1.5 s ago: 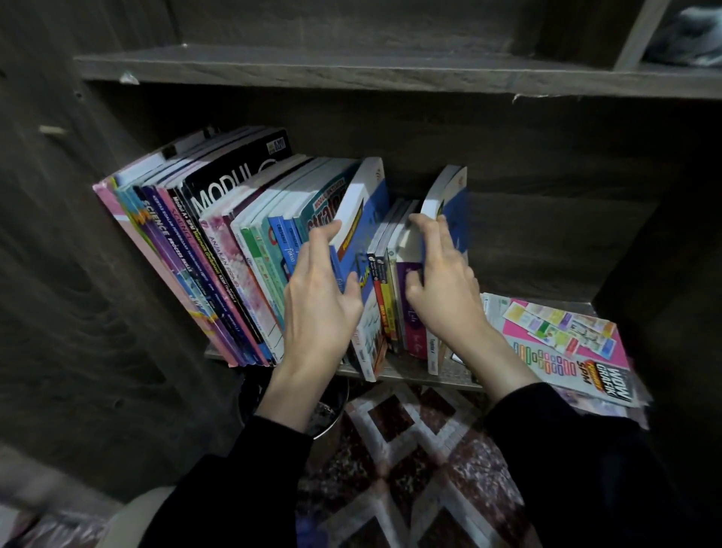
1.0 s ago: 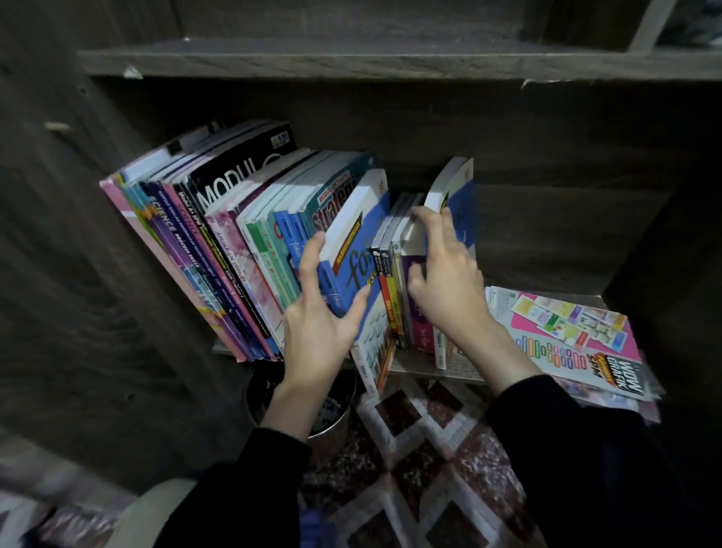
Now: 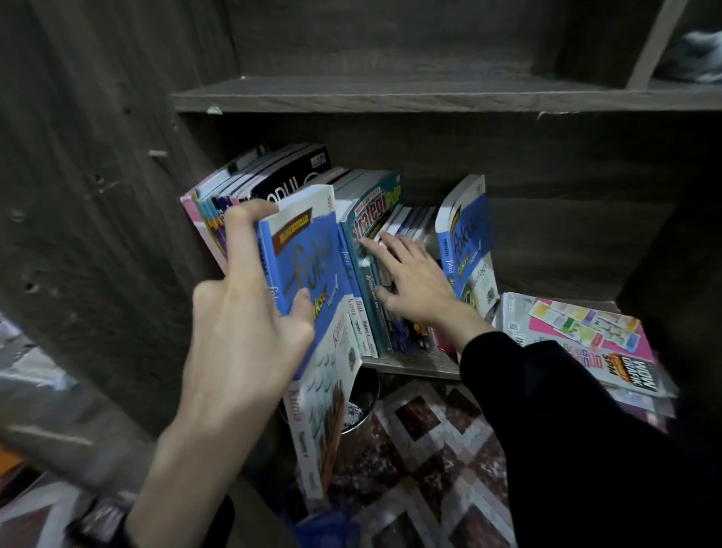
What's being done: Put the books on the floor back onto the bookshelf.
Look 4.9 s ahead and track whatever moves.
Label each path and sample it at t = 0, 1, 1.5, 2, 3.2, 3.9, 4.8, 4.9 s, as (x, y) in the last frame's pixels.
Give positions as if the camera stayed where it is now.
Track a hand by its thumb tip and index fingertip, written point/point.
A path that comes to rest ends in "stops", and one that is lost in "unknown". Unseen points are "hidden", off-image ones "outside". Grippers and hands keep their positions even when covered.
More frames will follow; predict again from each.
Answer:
blue Fokus Kimia textbook: (318, 322) (328, 295) (323, 259) (354, 267) (379, 269) (418, 212) stops
blue Fokus Biologi textbook: (466, 254) (466, 254) (466, 254) (466, 254) (466, 254) (497, 245) (518, 291) (503, 314)
bunch of small thin books: (404, 282) (418, 285) (417, 284) stops
left hand: (316, 286)/(283, 208) (327, 262)/(286, 163) (298, 212)/(259, 128) (334, 221)/(318, 148) (415, 377)/(373, 339) (505, 255)/(458, 197) (486, 279)/(494, 221) (460, 286)/(475, 226)
right hand: (374, 283)/(365, 231) (385, 276)/(389, 249) (382, 275)/(383, 238) (389, 278)/(393, 258) (462, 354)/(505, 302) (453, 350)/(493, 295) (513, 318)/(490, 291) (511, 293)/(486, 271)

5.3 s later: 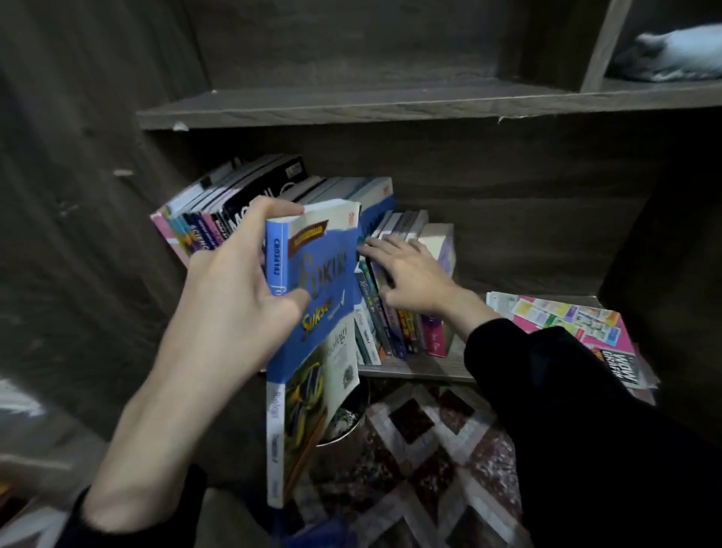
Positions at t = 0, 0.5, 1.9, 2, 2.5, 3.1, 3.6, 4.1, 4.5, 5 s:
blue Fokus Biologi textbook: (314, 333) (302, 323) (318, 312) (317, 312) (320, 315) (318, 304) (306, 301) (329, 283) (370, 279) (366, 276)
thick purple novel: (438, 282) (438, 282) (438, 282) (438, 282) (446, 280) (445, 275) (453, 269) stops
bunch of small thin books: (393, 294) (393, 293) (394, 284) (393, 283) (393, 280) (394, 282) (398, 284) (409, 283) stops
left hand: (307, 294)/(317, 223) (294, 285)/(290, 210) (305, 274)/(291, 188) (304, 275)/(294, 189) (311, 280)/(301, 199) (305, 262)/(289, 180) (292, 257)/(277, 171) (311, 231)/(303, 159) (359, 251)/(357, 200) (394, 392)/(361, 343)
right hand: (383, 285)/(358, 243) (356, 286)/(370, 249) (358, 273)/(371, 224) (360, 268)/(371, 219) (361, 278)/(374, 235) (370, 274)/(360, 239) (380, 278)/(368, 244) (396, 280)/(388, 250) (399, 283)/(392, 250) (398, 282)/(392, 245)

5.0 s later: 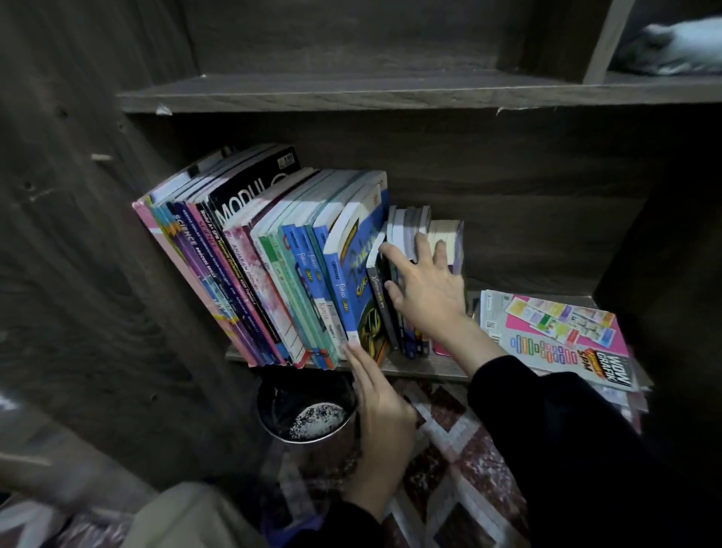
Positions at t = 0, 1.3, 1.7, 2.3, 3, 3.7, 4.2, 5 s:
blue Fokus Biologi textbook: (357, 271) (338, 270) stops
thick purple novel: (448, 260) (430, 289) (424, 289) (424, 289) (441, 295) (418, 292) (418, 289) (421, 273)
bunch of small thin books: (402, 282) (363, 274) stops
left hand: (384, 391)/(352, 340) (379, 337)/(335, 304) (297, 344)/(224, 324) (272, 337)/(192, 309) (399, 340)/(366, 291) (356, 344)/(341, 286) (340, 336)/(312, 281) (284, 330)/(236, 280)
right hand: (391, 278)/(385, 240) (448, 274)/(431, 285) (394, 354)/(396, 342) (280, 385)/(299, 349) (475, 265)/(455, 271) (430, 253)/(420, 270) (442, 252)/(450, 251) (307, 253)/(302, 227)

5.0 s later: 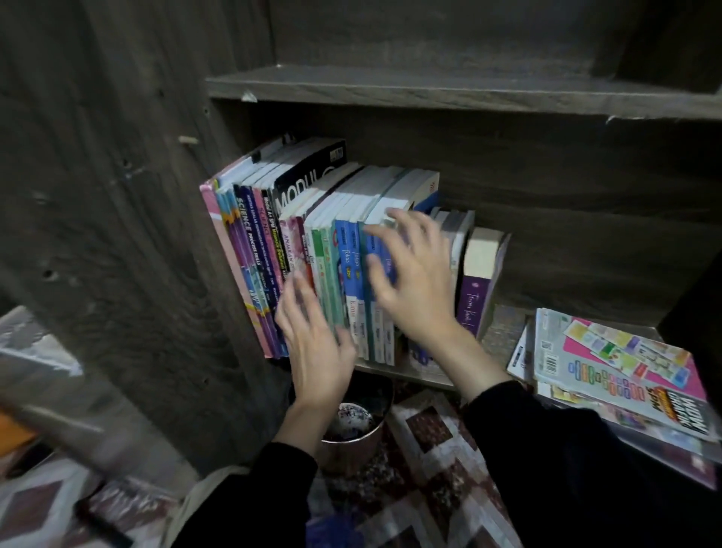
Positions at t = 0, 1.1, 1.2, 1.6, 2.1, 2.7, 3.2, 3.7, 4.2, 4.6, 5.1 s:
dark Hot Tips book: hidden (314, 239) (313, 241) (306, 269) (302, 297) (280, 398) (300, 370) (313, 303) (343, 301) (332, 289) (340, 281)
left hand: (335, 328)/(294, 273) (308, 265)/(305, 200) (306, 264)/(305, 204) (305, 276)/(287, 243) (295, 272)/(278, 233) (274, 309)/(282, 236) (285, 282)/(291, 210) (289, 219)/(287, 153) (339, 272)/(323, 227) (361, 385)/(308, 338) (388, 361)/(338, 326)
right hand: (373, 253)/(369, 226) (319, 258)/(319, 216) (319, 258)/(319, 217) (319, 257)/(317, 215) (318, 257)/(315, 216) (364, 257)/(342, 205) (360, 262)/(355, 212) (367, 262)/(359, 212) (360, 264)/(350, 214) (364, 263)/(349, 212) (372, 263)/(352, 211)

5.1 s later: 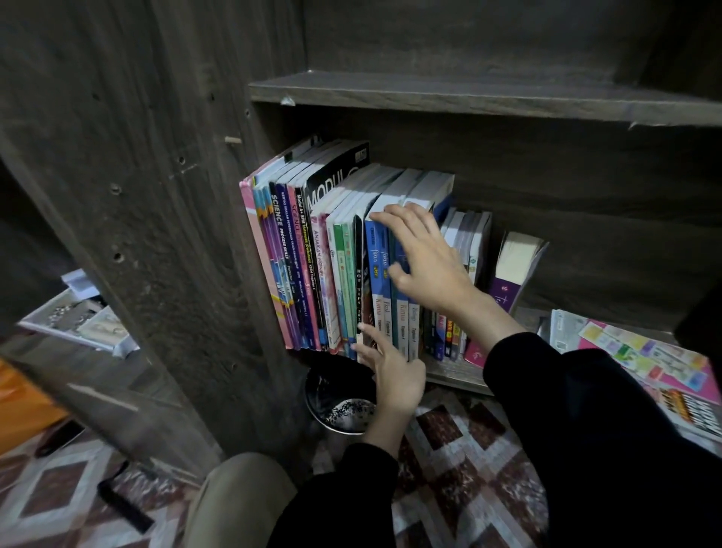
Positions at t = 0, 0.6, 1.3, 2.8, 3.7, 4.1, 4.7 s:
dark Hot Tips book: (361, 277) (363, 280) (364, 236) (370, 378) (411, 273) (406, 267) (432, 269)
thick purple novel: (508, 288) (508, 288) (508, 288) (508, 288) (493, 309) (500, 307) (510, 312)
left hand: (407, 355)/(359, 320) (405, 349)/(373, 315) (390, 263)/(364, 206) (374, 296)/(387, 246) (412, 190)/(422, 127) (406, 188)/(409, 129) (436, 193)/(437, 124)
right hand: (396, 260)/(378, 209) (395, 260)/(374, 209) (389, 259)/(379, 212) (435, 279)/(425, 233) (429, 283)/(424, 239) (440, 276)/(461, 226) (511, 287)/(529, 242)

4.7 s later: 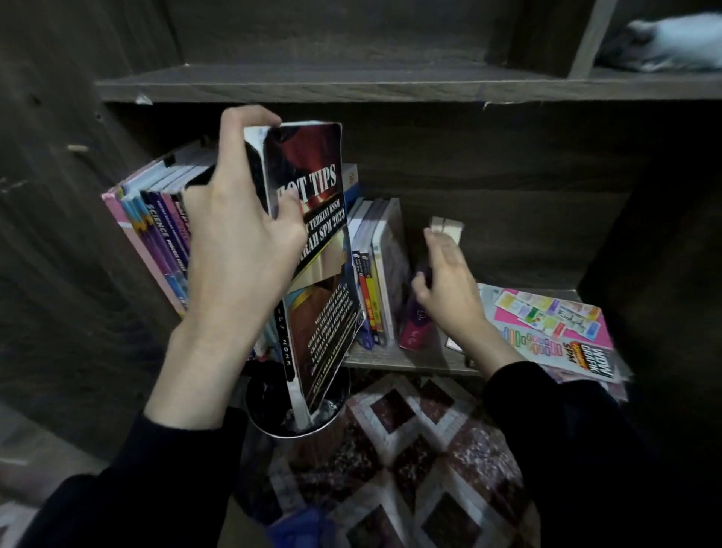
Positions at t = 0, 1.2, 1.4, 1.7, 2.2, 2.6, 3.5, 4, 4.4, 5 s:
dark Hot Tips book: (314, 266) (291, 279) (296, 261) (338, 237) (349, 240) (336, 262) stops
thick purple novel: (426, 294) (479, 309) stops
bunch of small thin books: (375, 277) (371, 278) (383, 275) (408, 276) (388, 272) (375, 271) (323, 272) stops
left hand: (294, 189)/(276, 116) (254, 210)/(243, 145) (259, 197)/(242, 132) (325, 190)/(318, 135) (350, 253)/(318, 215) (383, 333)/(341, 316) (286, 350)/(287, 325) (297, 372)/(269, 341) (315, 353)/(279, 344) (203, 238)/(210, 187)
right hand: (420, 270)/(433, 224) (335, 270)/(330, 240) (350, 273)/(350, 245) (382, 280)/(387, 259) (359, 273)/(354, 245) (348, 269)/(344, 245) (313, 259)/(307, 230) (318, 369)/(351, 342) (322, 364)/(343, 333) (242, 262)/(217, 209)

